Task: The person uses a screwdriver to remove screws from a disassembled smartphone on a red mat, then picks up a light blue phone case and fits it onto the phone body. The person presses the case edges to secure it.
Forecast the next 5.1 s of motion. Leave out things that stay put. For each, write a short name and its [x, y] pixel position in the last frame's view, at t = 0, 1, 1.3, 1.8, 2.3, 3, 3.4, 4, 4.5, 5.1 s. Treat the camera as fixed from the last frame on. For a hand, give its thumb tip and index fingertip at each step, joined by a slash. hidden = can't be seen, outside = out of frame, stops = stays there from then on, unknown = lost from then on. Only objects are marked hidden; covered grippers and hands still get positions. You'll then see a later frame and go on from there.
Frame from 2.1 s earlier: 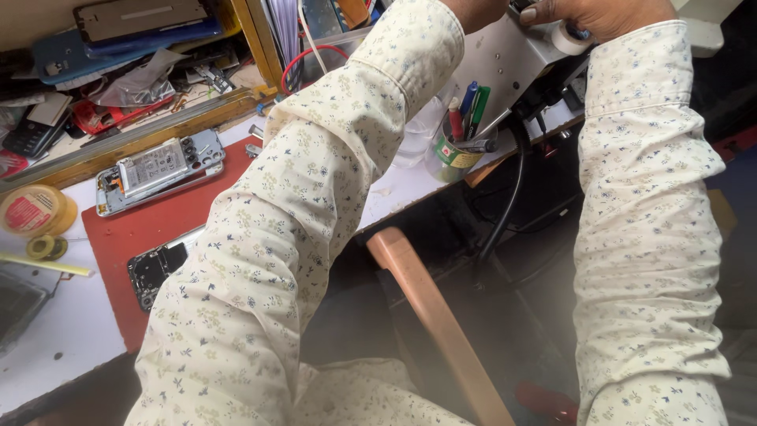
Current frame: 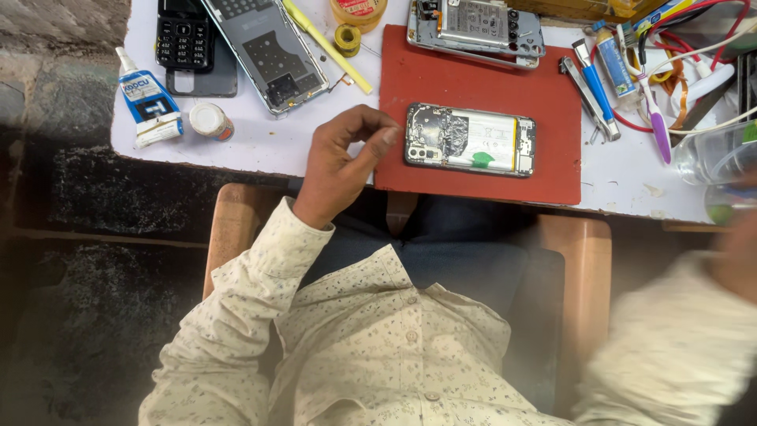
gray precision screwdriver: hidden [484, 159] [483, 158] [500, 147] [497, 144] [452, 126] [448, 124] [433, 106] [413, 88] [420, 82]
left hand: [391, 134]/[393, 133] [416, 144]/[414, 135] [413, 144]/[413, 136] [425, 157]/[422, 107] [421, 171]/[421, 74] [418, 176]/[423, 89] [418, 176]/[421, 89] [416, 174]/[415, 83] [414, 170]/[396, 89] [419, 172]/[398, 112]
right hand: [697, 158]/[739, 146] [470, 164]/[485, 151] [471, 160]/[486, 144] [492, 148]/[517, 130] [485, 150]/[510, 136] [446, 137]/[461, 124] [443, 134]/[454, 116] [423, 112]/[429, 91] [409, 101]/[398, 71] [405, 99]/[400, 62]

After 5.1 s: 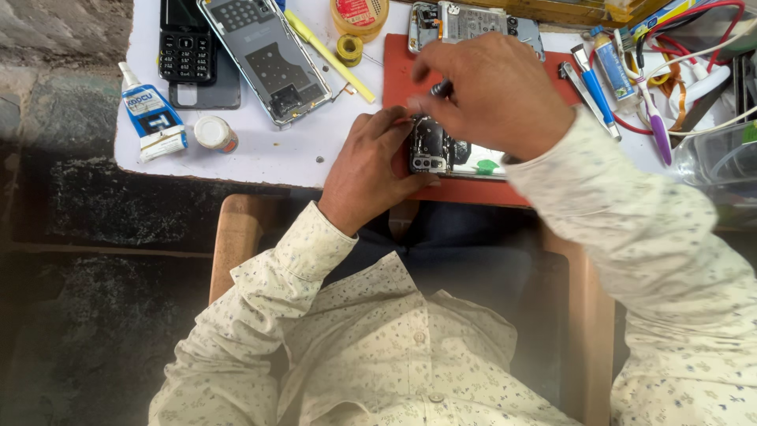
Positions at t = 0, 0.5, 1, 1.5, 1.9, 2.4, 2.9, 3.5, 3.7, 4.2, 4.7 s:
gray precision screwdriver: [438, 92] [430, 94] [429, 99] [429, 90] [433, 89] [427, 87] [428, 94] [426, 95] [432, 94] [659, 137] [710, 144]
left hand: [432, 185]/[409, 124] [428, 185]/[405, 122] [430, 184]/[407, 121] [428, 184]/[406, 123] [429, 185]/[405, 123] [427, 186]/[403, 124] [427, 186]/[403, 124] [424, 184]/[403, 124] [426, 184]/[402, 121] [437, 181]/[410, 122] [434, 179]/[426, 98]
right hand: [421, 111]/[417, 72] [419, 103]/[410, 68] [417, 96]/[413, 72] [417, 106]/[410, 68] [413, 98]/[415, 76] [410, 97]/[408, 70] [416, 106]/[410, 74] [409, 104]/[409, 75] [413, 104]/[415, 72] [635, 135]/[653, 121] [691, 146]/[712, 131]

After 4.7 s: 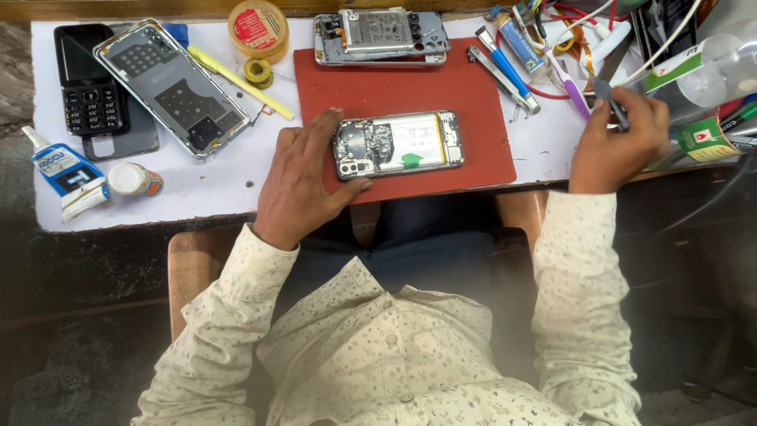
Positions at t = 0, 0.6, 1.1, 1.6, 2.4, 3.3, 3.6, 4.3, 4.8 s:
gray precision screwdriver: [612, 104] [577, 89] stops
left hand: [367, 186]/[338, 112] [361, 193]/[332, 113] [362, 195]/[332, 113] [365, 196]/[332, 115] [367, 191]/[337, 129] [366, 192]/[342, 127] [364, 188]/[339, 116] stops
right hand: [602, 108]/[615, 91] [572, 107]/[579, 91] [412, 188]/[411, 163] [402, 192]/[409, 155] [399, 175]/[384, 155] [401, 179]/[389, 156] [406, 174]/[398, 158] [539, 77]/[536, 69] [562, 77]/[564, 66]

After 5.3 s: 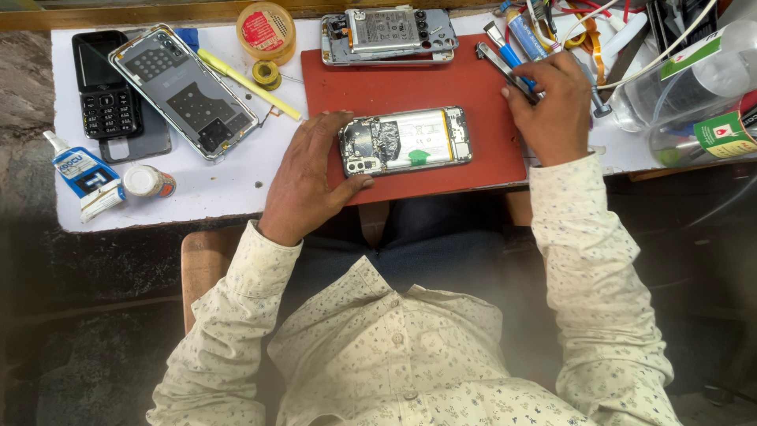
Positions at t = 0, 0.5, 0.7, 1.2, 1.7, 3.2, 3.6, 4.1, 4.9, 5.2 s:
left hand: [370, 184]/[348, 118] [368, 184]/[348, 118] [368, 185]/[348, 118] [370, 167]/[358, 122] [490, 63]/[481, 43] [471, 26]/[466, 21] [518, 33]/[508, 16] [519, 3]/outside [276, 129]/[291, 147] [308, 103]/[311, 110]
right hand: [508, 92]/[518, 76] [521, 76]/[520, 82] [520, 81]/[521, 84] [523, 89]/[526, 84] [532, 90]/[536, 81] [586, 55]/[586, 53] [583, 56]/[582, 55] [586, 54]/[585, 54] [618, 48]/[626, 41] [651, 59]/[653, 55]

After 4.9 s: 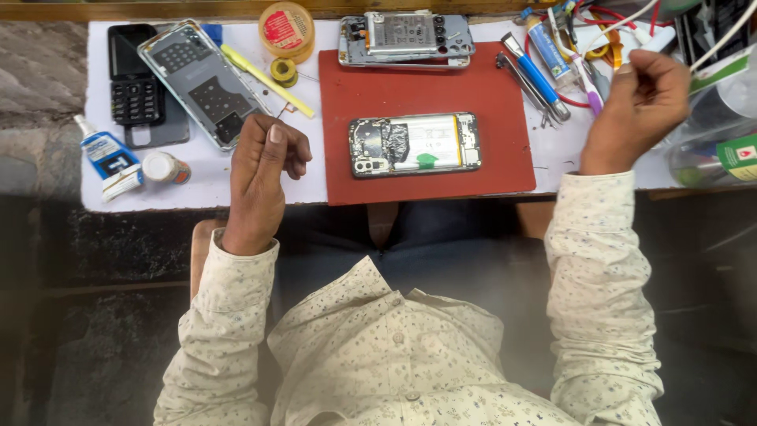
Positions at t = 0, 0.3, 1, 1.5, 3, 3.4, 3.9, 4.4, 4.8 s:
gray precision screwdriver: [606, 101] [606, 101] [621, 91] [636, 80] [354, 104] [571, 64] [412, 140] [390, 146] [391, 144]
left hand: [274, 127]/[288, 145] [307, 103]/[310, 110] [325, 110]/[324, 106] [330, 120]/[331, 114] [305, 110]/[305, 107] [309, 113]/[311, 109] [329, 124]/[328, 118] stops
right hand: [627, 63]/[636, 56] [659, 76]/[661, 71] [596, 95]/[608, 74] [607, 91]/[627, 72] [348, 120]/[358, 107] [545, 67]/[560, 64] [403, 149]/[407, 124] [378, 157]/[378, 132] [381, 158]/[382, 134]

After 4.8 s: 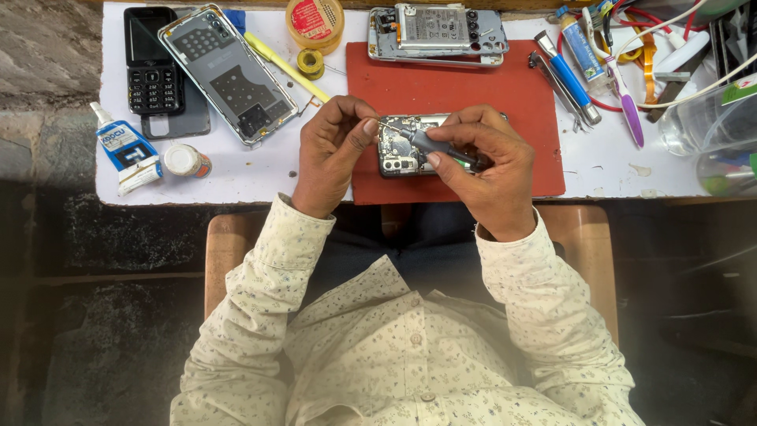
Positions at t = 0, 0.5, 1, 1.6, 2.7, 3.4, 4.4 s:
gray precision screwdriver: [438, 147] [450, 138] [478, 130] [503, 158] [455, 174] [432, 180] [385, 136]
left hand: [375, 125]/[374, 119] [376, 124]/[377, 119] [399, 154]/[380, 105] [396, 186]/[388, 119] [398, 192]/[387, 129] [403, 192]/[393, 128] [397, 190]/[384, 115]
right hand: [428, 161]/[434, 137] [444, 142]/[449, 129] [476, 132]/[490, 120] [490, 167]/[512, 155] [446, 180]/[462, 172] [431, 189]/[442, 178] [384, 153]/[371, 122]

